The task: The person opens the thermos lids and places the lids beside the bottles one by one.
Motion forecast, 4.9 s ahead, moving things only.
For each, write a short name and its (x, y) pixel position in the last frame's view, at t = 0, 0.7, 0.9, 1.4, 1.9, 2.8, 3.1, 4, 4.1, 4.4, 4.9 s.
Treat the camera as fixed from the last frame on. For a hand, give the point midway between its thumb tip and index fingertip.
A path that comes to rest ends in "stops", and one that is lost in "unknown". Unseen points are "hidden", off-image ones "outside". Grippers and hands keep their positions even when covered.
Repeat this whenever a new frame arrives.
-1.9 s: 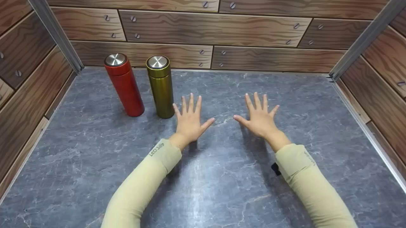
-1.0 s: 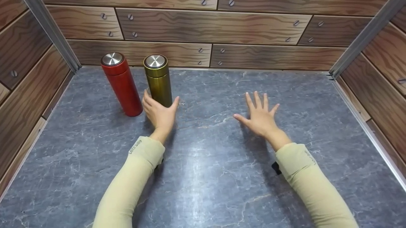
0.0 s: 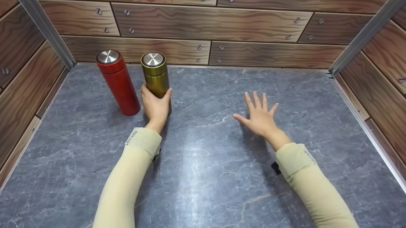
gold thermos bottle: (158, 90) (176, 94) (182, 96) (191, 100) (194, 101) (195, 104) (197, 106) (200, 108) stops
gold thermos lid: (154, 63) (184, 68) (196, 70) (215, 80) (225, 86) (232, 94) (235, 100) (239, 100) stops
left hand: (167, 89) (186, 93) (193, 96) (202, 102) (206, 102) (210, 106) (213, 108) (215, 110) (216, 111) stops
right hand: (245, 106) (249, 106) (250, 104) (251, 103) (251, 101) (247, 92) (245, 92) (243, 98) (243, 98) stops

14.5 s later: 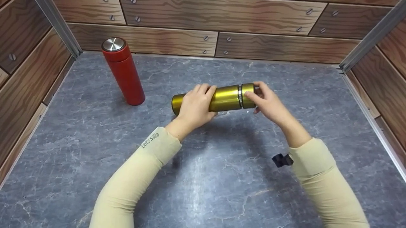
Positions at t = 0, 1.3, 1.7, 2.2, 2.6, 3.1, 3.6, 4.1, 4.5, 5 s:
gold thermos bottle: (206, 101) (207, 100) (206, 99) (205, 95) (206, 93) stops
gold thermos lid: (249, 96) (251, 95) (253, 94) (256, 96) (254, 101) (249, 112) (243, 117) (239, 118) stops
left hand: (222, 104) (221, 103) (220, 102) (217, 98) stops
right hand: (251, 94) (251, 94) (253, 93) (256, 98) (256, 103) (250, 114) (246, 120) (242, 120) stops

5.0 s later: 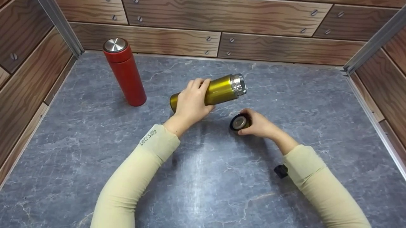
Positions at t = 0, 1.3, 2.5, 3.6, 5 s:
gold thermos bottle: (207, 94) (207, 92) (225, 75) (235, 77) (232, 77)
left hand: (218, 97) (217, 95) (231, 78) (241, 79) (222, 75)
right hand: (245, 126) (246, 127) (261, 120) (268, 122) (269, 111)

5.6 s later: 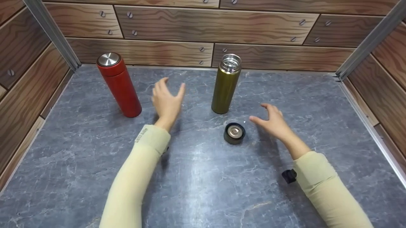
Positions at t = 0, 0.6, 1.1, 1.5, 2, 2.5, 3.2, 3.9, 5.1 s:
red thermos with lid: (120, 85) (120, 85) (120, 85) (120, 85) (121, 87) (124, 86) (142, 92) (162, 96) (180, 104)
left hand: (182, 85) (127, 83) (127, 85) (128, 87) (129, 88) (133, 87) (151, 91) (172, 98) (191, 106)

